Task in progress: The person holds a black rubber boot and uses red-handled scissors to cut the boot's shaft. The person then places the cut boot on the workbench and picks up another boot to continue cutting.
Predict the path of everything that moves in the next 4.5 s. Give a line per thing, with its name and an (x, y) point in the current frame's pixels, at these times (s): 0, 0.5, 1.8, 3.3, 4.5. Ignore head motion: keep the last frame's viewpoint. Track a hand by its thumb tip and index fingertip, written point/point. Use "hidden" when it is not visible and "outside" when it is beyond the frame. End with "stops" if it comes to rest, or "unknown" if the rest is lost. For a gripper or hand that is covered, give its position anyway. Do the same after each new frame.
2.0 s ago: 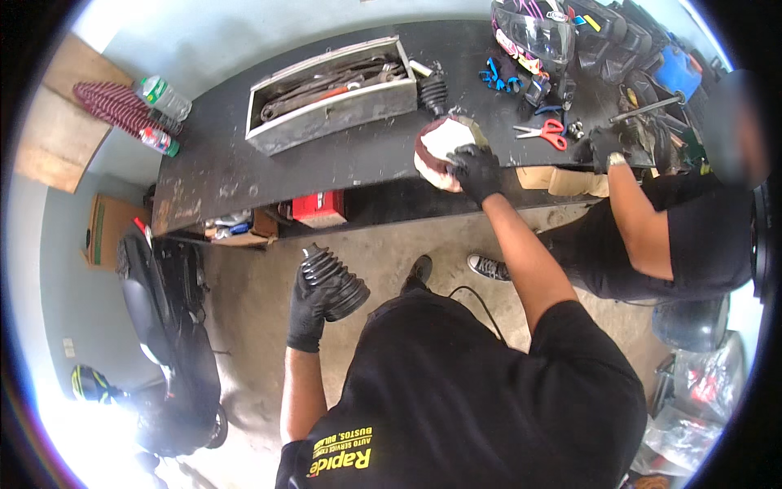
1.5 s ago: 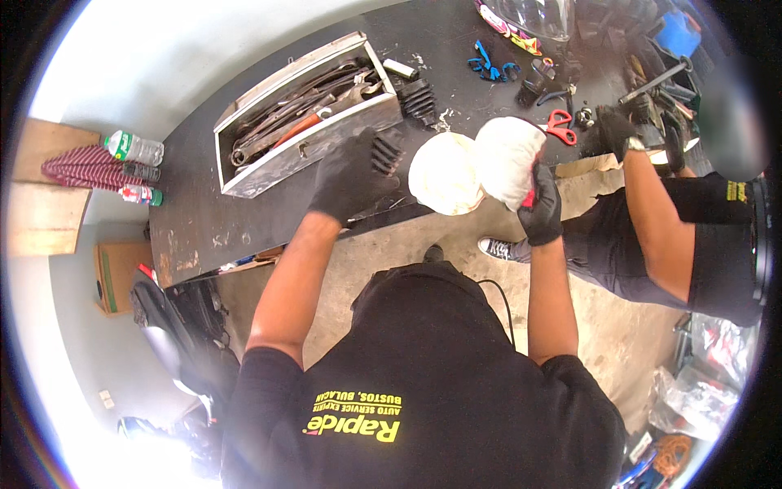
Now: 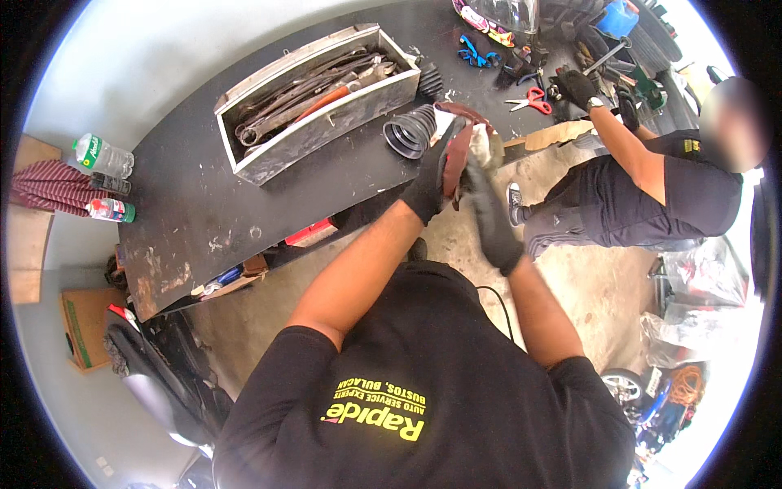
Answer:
dirty white and red round rag: (466, 147) (511, 182) (531, 151) (531, 135) (503, 103)
left hand: (469, 147)/(478, 131) (521, 177)/(516, 168) (493, 144)/(522, 137) (530, 137)/(522, 129) (428, 143)/(404, 100)
right hand: (476, 174)/(484, 140) (503, 187)/(512, 176) (532, 148)/(518, 132) (534, 154)/(516, 140) (546, 112)/(542, 108)

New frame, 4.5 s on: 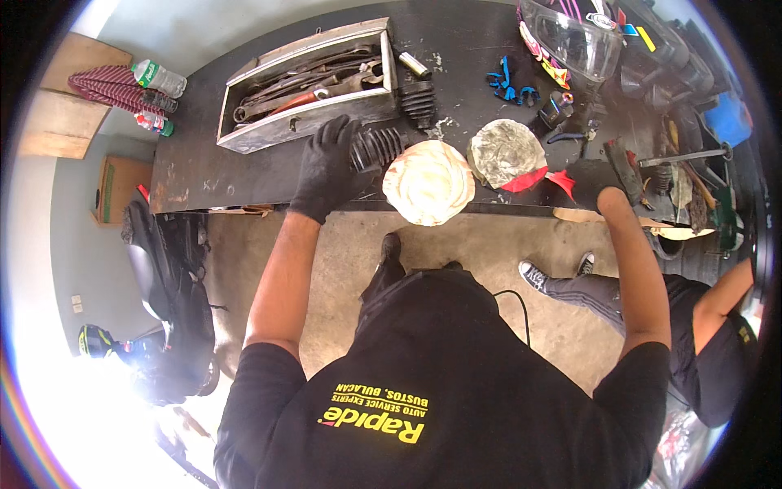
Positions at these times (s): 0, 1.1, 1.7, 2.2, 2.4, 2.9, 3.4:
black ribbed rubber boot: (374, 148) (384, 150) (387, 141) (393, 135) (414, 125) (377, 152) (376, 148)
red-handled scissors: (561, 182) (428, 239) (378, 243) (382, 259) (391, 247) (369, 199) (362, 185)
left hand: (376, 173)/(360, 122) (370, 159)/(369, 142) (360, 157)/(364, 130) (350, 149)/(365, 130) (372, 153)/(380, 130) (364, 153)/(354, 145) (358, 154)/(364, 152)
right hand: (575, 187)/(575, 179) (418, 263)/(423, 252) (367, 280)/(372, 264) (369, 304)/(405, 283) (377, 294)/(403, 280) (375, 214)/(365, 220) (362, 212)/(354, 207)

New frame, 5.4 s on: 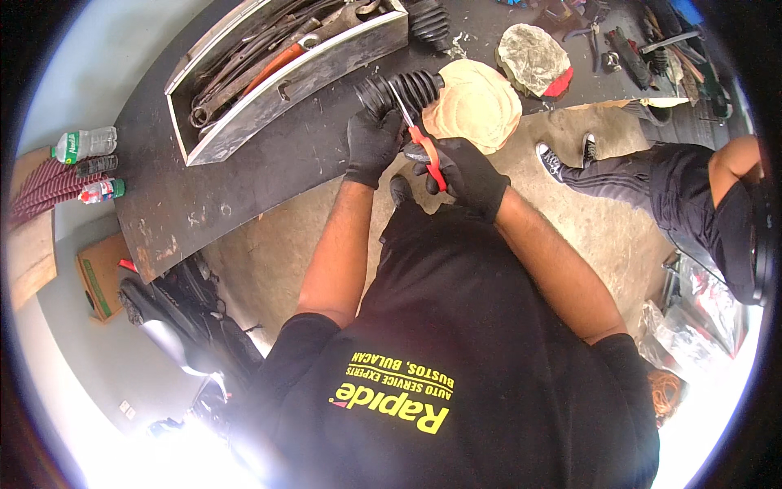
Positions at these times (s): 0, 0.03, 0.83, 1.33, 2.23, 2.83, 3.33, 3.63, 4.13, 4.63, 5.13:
black ribbed rubber boot: (398, 93) (398, 94) (398, 90) (410, 96) (409, 96) (409, 98) (412, 106) (417, 105) (429, 98) (443, 98) (458, 110)
red-handled scissors: (417, 134) (416, 135) (421, 127) (419, 123) (419, 126) (426, 134) (433, 142) (440, 144) (460, 160) (472, 170) (480, 182)
left hand: (394, 115)/(398, 105) (395, 115)/(398, 105) (394, 114)/(400, 108) (399, 115)/(406, 106) (387, 99)/(393, 92) (393, 103)/(397, 96) (395, 107)/(403, 102) (398, 113)/(409, 112) (405, 111)/(418, 101) (414, 113)/(427, 98) (431, 125)/(448, 120)
right hand: (427, 164)/(406, 150) (427, 164)/(407, 151) (426, 156)/(415, 152) (413, 153)/(409, 149) (423, 159)/(421, 154) (428, 165)/(426, 166) (438, 175)/(431, 167) (444, 180)/(436, 169) (469, 210)/(458, 192) (479, 231)/(477, 205) (486, 249)/(482, 218)

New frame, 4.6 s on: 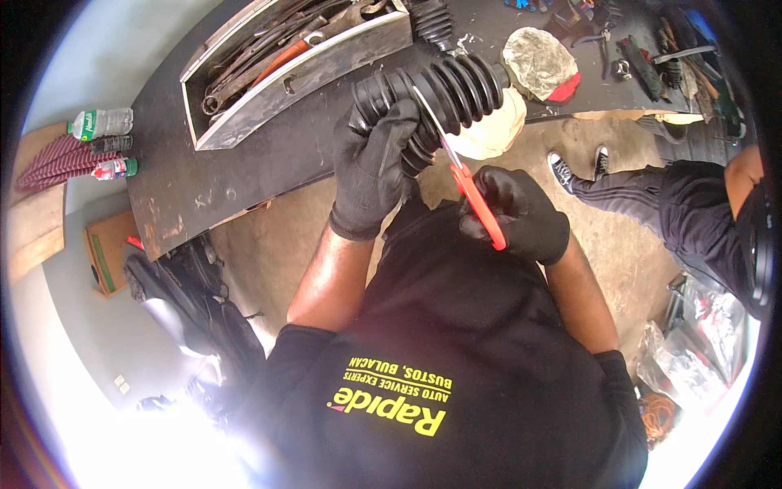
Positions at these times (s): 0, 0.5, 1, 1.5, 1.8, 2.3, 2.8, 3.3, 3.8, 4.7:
black ribbed rubber boot: (429, 98) (440, 110) (439, 118) (445, 120) (444, 122) (451, 124) (446, 124) (453, 130) (458, 127) (448, 134)
red-handled scissors: (461, 172) (468, 185) (467, 198) (469, 195) (463, 204) (467, 208) (472, 204) (481, 207) (481, 206) (474, 217)
left hand: (400, 112)/(413, 97) (412, 124)/(429, 119) (415, 142)/(422, 130) (421, 160)/(427, 128) (402, 166)/(413, 129) (418, 161)/(426, 135) (419, 141)/(425, 129) (438, 146)/(446, 141) (436, 147)/(447, 125) (414, 147)/(419, 135)
right hand: (464, 234)/(465, 208) (470, 252)/(469, 221) (467, 266)/(466, 231) (470, 264)/(477, 232) (466, 261)/(487, 225) (469, 263)/(488, 235) (468, 272)/(481, 245) (473, 280)/(486, 245) (483, 286)/(483, 245) (473, 287)/(482, 256)

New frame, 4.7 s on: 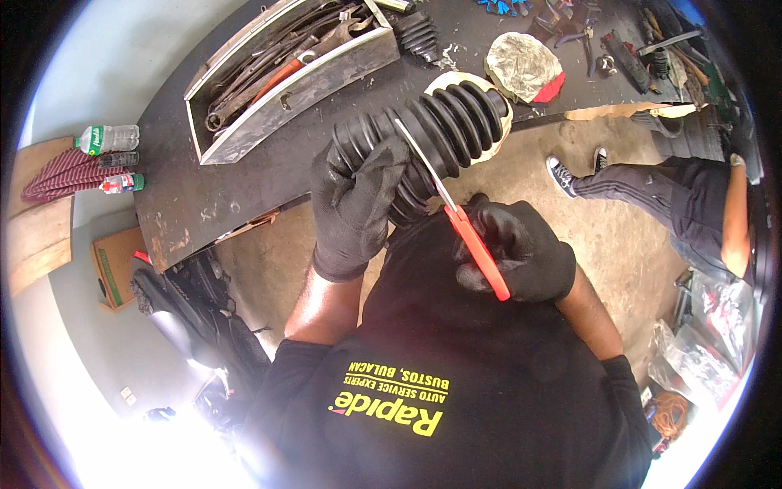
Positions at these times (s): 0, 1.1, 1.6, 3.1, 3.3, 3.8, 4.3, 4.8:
black ribbed rubber boot: (422, 137) (426, 144) (422, 139) (428, 148) (426, 145) (425, 139) (437, 144) (438, 142)
left hand: (392, 151)/(396, 139) (420, 195)/(428, 156) (386, 173)/(383, 146) (418, 196)/(417, 168) (422, 194)/(419, 165) (395, 166)/(401, 141) (415, 184)/(417, 150) (400, 188)/(403, 146)
right hand: (458, 281)/(466, 252) (464, 292)/(477, 266) (466, 282)/(475, 251) (465, 299)/(478, 264) (467, 294)/(478, 260) (469, 287)/(473, 251) (475, 292)/(475, 253) (464, 289)/(479, 242)

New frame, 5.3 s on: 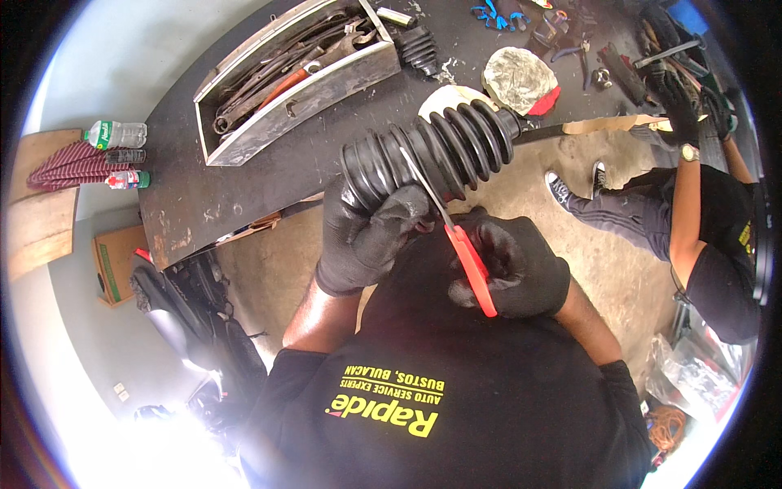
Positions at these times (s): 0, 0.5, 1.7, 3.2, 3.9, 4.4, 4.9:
red-handled scissors: (455, 233) (447, 229) (452, 235) (452, 239) (449, 249) (441, 244) (446, 241)
left hand: (405, 204)/(409, 165) (374, 168)/(379, 150) (385, 185)/(393, 166) (397, 201)/(394, 161) (392, 200)/(391, 168) (389, 197)/(372, 150) (390, 195)/(386, 158)
right hand: (450, 297)/(472, 262) (454, 290)/(468, 254) (454, 305)/(469, 270) (450, 304)/(467, 267) (447, 311)/(469, 268) (445, 309)/(452, 251) (442, 308)/(456, 268)

